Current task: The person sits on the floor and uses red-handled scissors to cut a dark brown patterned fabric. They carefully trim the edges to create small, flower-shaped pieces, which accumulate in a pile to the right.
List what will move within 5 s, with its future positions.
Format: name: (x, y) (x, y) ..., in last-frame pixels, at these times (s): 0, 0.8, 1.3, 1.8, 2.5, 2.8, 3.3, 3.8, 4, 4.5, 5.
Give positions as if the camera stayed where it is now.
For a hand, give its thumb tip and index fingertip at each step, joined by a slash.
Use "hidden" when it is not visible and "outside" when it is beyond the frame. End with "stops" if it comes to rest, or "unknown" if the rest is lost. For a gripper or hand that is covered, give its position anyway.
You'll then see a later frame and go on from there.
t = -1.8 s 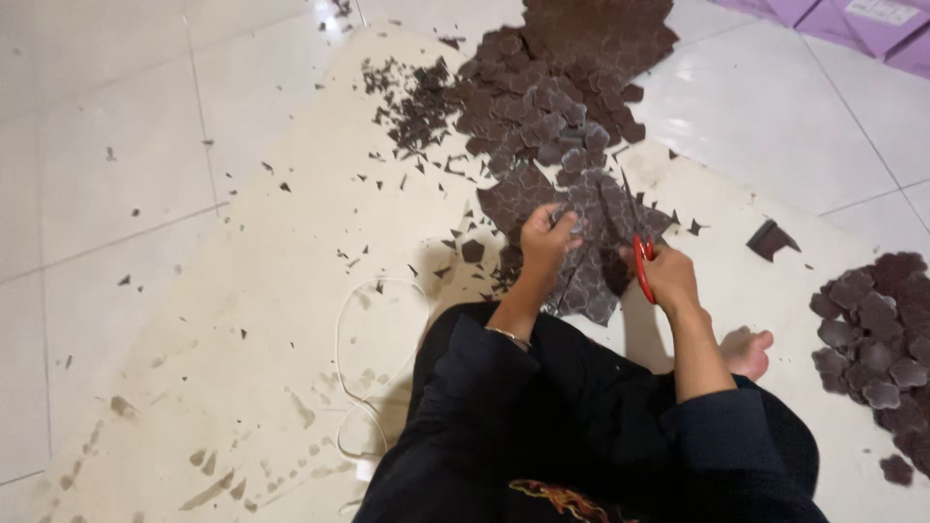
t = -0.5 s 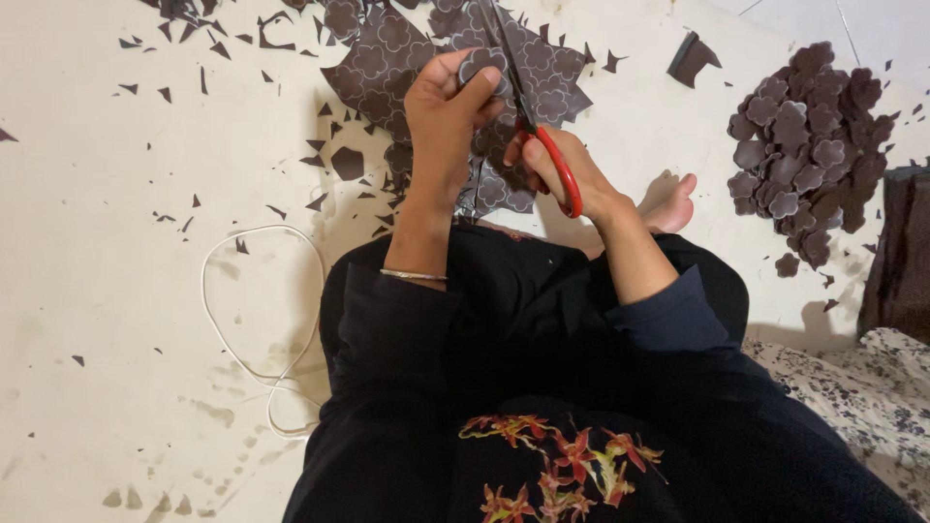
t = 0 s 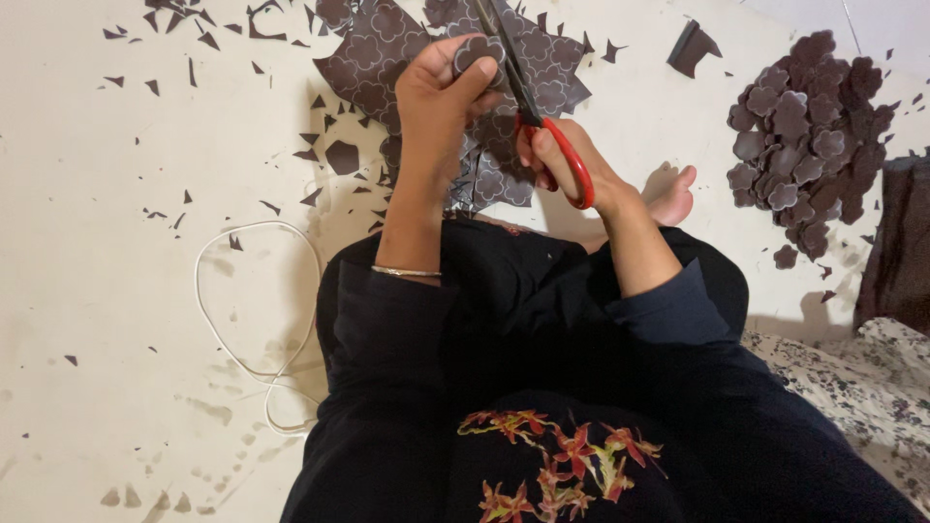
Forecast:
red-handled scissors: (532, 118) (560, 100) (527, 121) (528, 121) (539, 119) (547, 121) (571, 96) (527, 128) (523, 125) (526, 123) (519, 126)
left hand: (485, 60)/(483, 43) (470, 54)/(459, 35) (480, 58)/(460, 46) (489, 64)/(471, 52) (483, 61)/(471, 40) (485, 64)/(472, 42) (469, 56)/(454, 43) (470, 58)/(444, 43) (481, 62)/(461, 50) (477, 60)/(457, 45) (477, 60)/(458, 54)
right hand: (543, 135)/(535, 166) (563, 120)/(533, 128) (526, 147)/(507, 143) (540, 141)/(517, 155) (560, 144)/(553, 170) (574, 142)/(567, 169) (579, 119)/(548, 145) (524, 156)/(511, 147) (526, 153)/(509, 153) (539, 145)/(529, 167) (527, 153)/(497, 156)

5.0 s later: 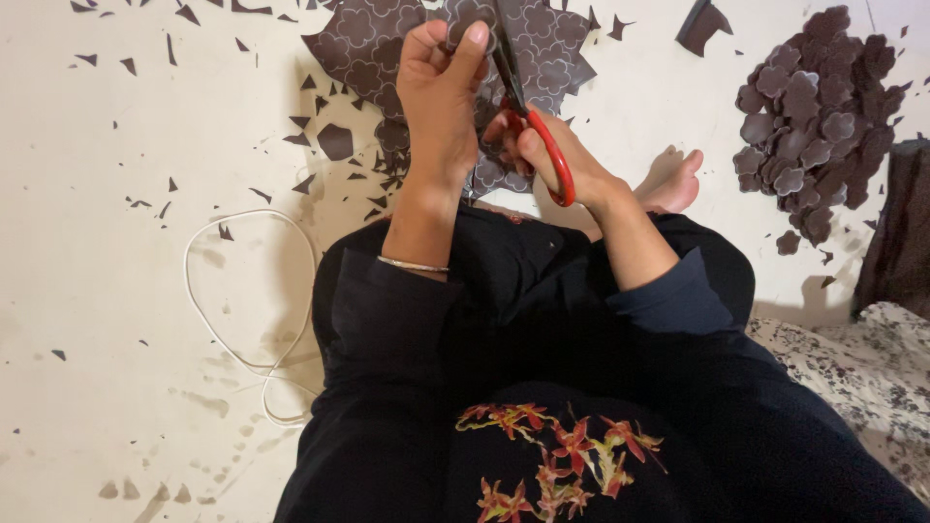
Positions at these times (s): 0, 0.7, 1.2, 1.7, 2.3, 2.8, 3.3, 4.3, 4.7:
red-handled scissors: (519, 106) (520, 101) (520, 101) (524, 101) (537, 98) (585, 57) (556, 79) (531, 99) (530, 98)
small brown fabric flower piece: (471, 29) (478, 27) (480, 31) (486, 34) (471, 28) (517, 57) (494, 43) (485, 34) (481, 31)
left hand: (474, 35)/(454, 29) (482, 35)/(458, 28) (485, 39)/(462, 32) (491, 41)/(470, 34) (479, 32)/(460, 14) (517, 75)/(509, 34) (494, 44)/(494, 36) (493, 36)/(487, 27) (490, 34)/(487, 25)
right hand: (528, 135)/(495, 139) (540, 134)/(513, 144) (547, 126)/(503, 144) (553, 132)/(519, 153) (574, 119)/(550, 154) (546, 86)/(542, 82) (553, 98)/(527, 99) (540, 127)/(505, 126) (552, 119)/(524, 148)

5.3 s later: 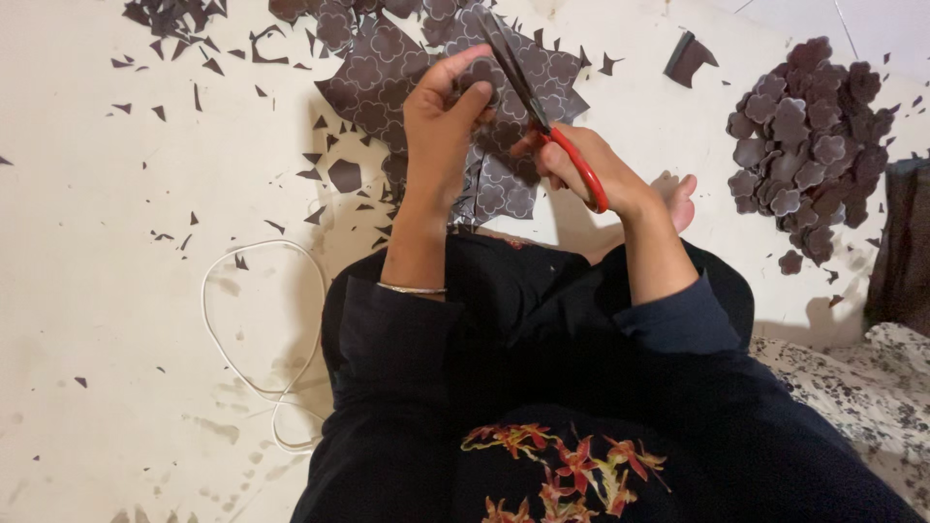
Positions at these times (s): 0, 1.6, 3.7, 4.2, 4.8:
red-handled scissors: (545, 129) (527, 133) (585, 73) (650, 33) (665, 29)
small brown fabric flower piece: (477, 80) (458, 82) hidden hidden hidden
left hand: (487, 88)/(485, 49) (451, 71)/(446, 51) unknown
right hand: (549, 145)/(524, 157) (514, 162)/(527, 167) (561, 98)/(580, 103) (678, 37)/(594, 59) (702, 20)/(596, 48)

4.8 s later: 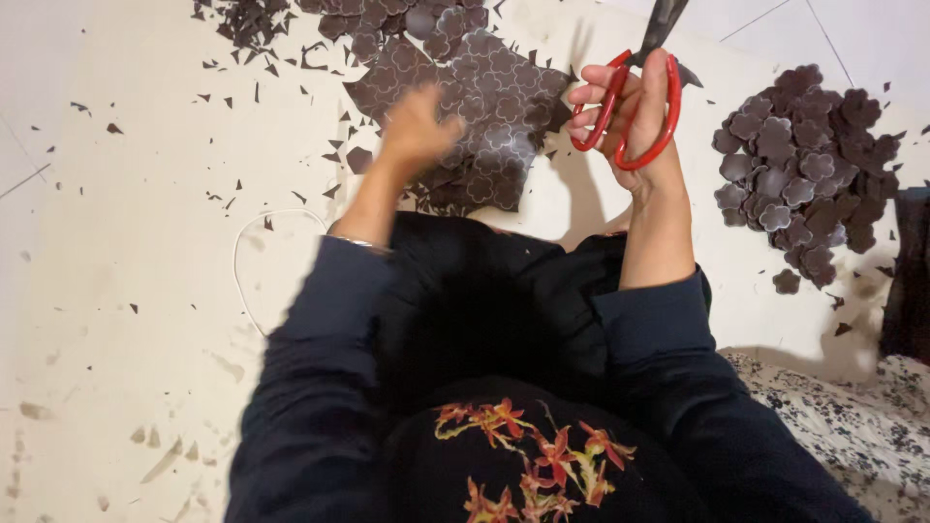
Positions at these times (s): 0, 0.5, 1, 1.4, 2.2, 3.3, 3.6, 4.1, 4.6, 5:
red-handled scissors: (644, 58) (625, 70) (636, 72) (625, 79) (548, 133) (513, 152) (515, 155) (516, 158) (521, 160) (523, 156)
brown flower-patterned fabric strip: (496, 163) (509, 164) (520, 109) (534, 102) (409, 26) (443, 46) (444, 48) (443, 50) (442, 50) (458, 59)
left hand: (469, 112)/(445, 73) (505, 187)/(479, 143) (500, 152)/(506, 90) (512, 164)/(516, 87) (450, 74)/(420, 32) (469, 97)/(450, 24) (471, 97)/(453, 31) (469, 95)/(451, 37) (469, 95)/(450, 31) (482, 109)/(462, 37)
right hand: (670, 48)/(588, 76) (632, 67)/(572, 94) (602, 79)/(591, 93) (576, 111)/(588, 97) (532, 157)/(535, 150) (529, 181)/(495, 186) (533, 183)/(505, 193) (532, 187)/(513, 194) (532, 190)/(526, 200) (539, 181)/(527, 205)

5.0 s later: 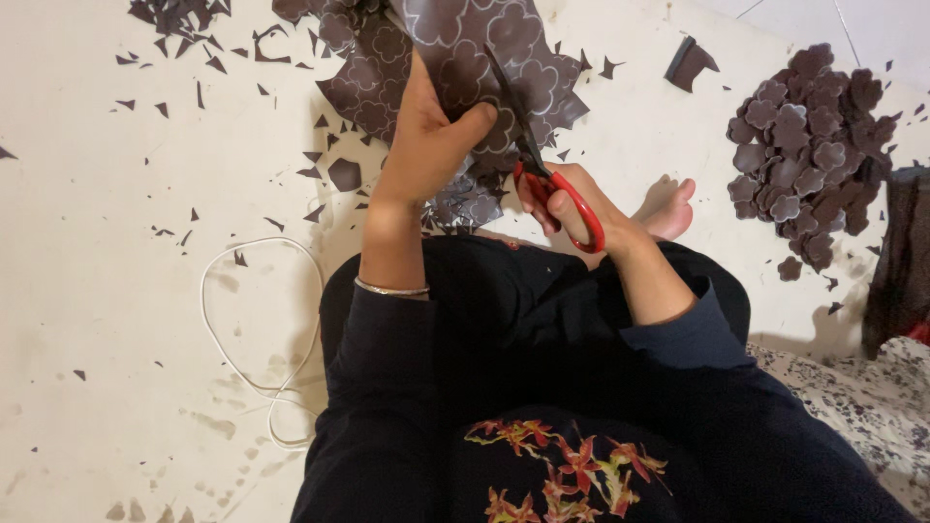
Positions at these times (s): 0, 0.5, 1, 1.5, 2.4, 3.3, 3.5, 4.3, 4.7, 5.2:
brown flower-patterned fabric strip: (481, 67) (480, 66) (486, 69) (484, 70) (487, 75) (494, 85) (497, 86) (494, 82) (490, 83) (497, 78)
left hand: (486, 107)/(460, 20) (490, 100)/(461, 18) (498, 94)/(466, 19) (498, 95)/(465, 28) (483, 76)/(467, 40) (483, 70)/(480, 56) (483, 72)/(476, 54) (483, 73)/(478, 53) (476, 68)/(469, 50) (495, 75)/(484, 48)

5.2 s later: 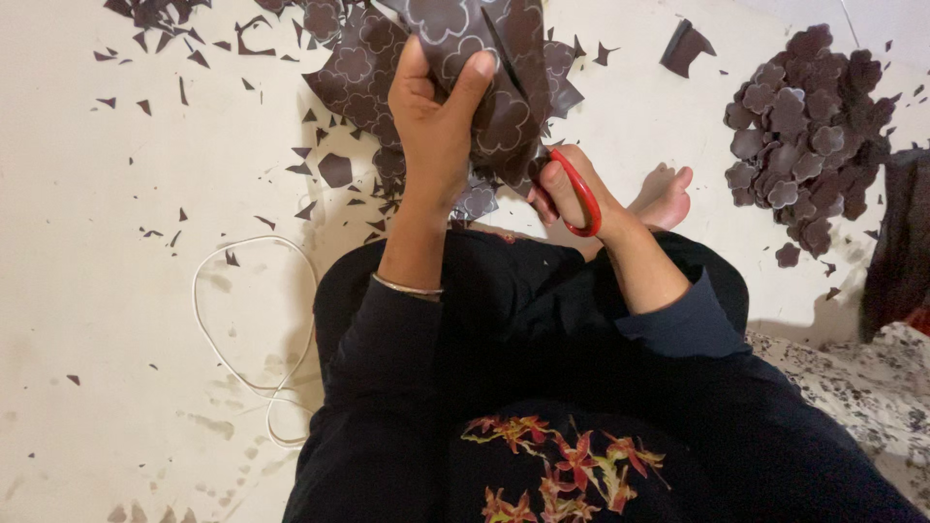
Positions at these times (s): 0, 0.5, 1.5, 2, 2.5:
brown flower-patterned fabric strip: (487, 62) (482, 67) (499, 78) (496, 80) (491, 82)
left hand: (484, 59)/(472, 32) (470, 58)/(460, 42) (487, 67)/(472, 47) (486, 67)/(470, 44) (479, 63)/(456, 20)
right hand: (559, 171)/(541, 200) (554, 178)/(539, 197) (579, 169)/(553, 207) (564, 170)/(549, 202) (564, 173)/(544, 196)

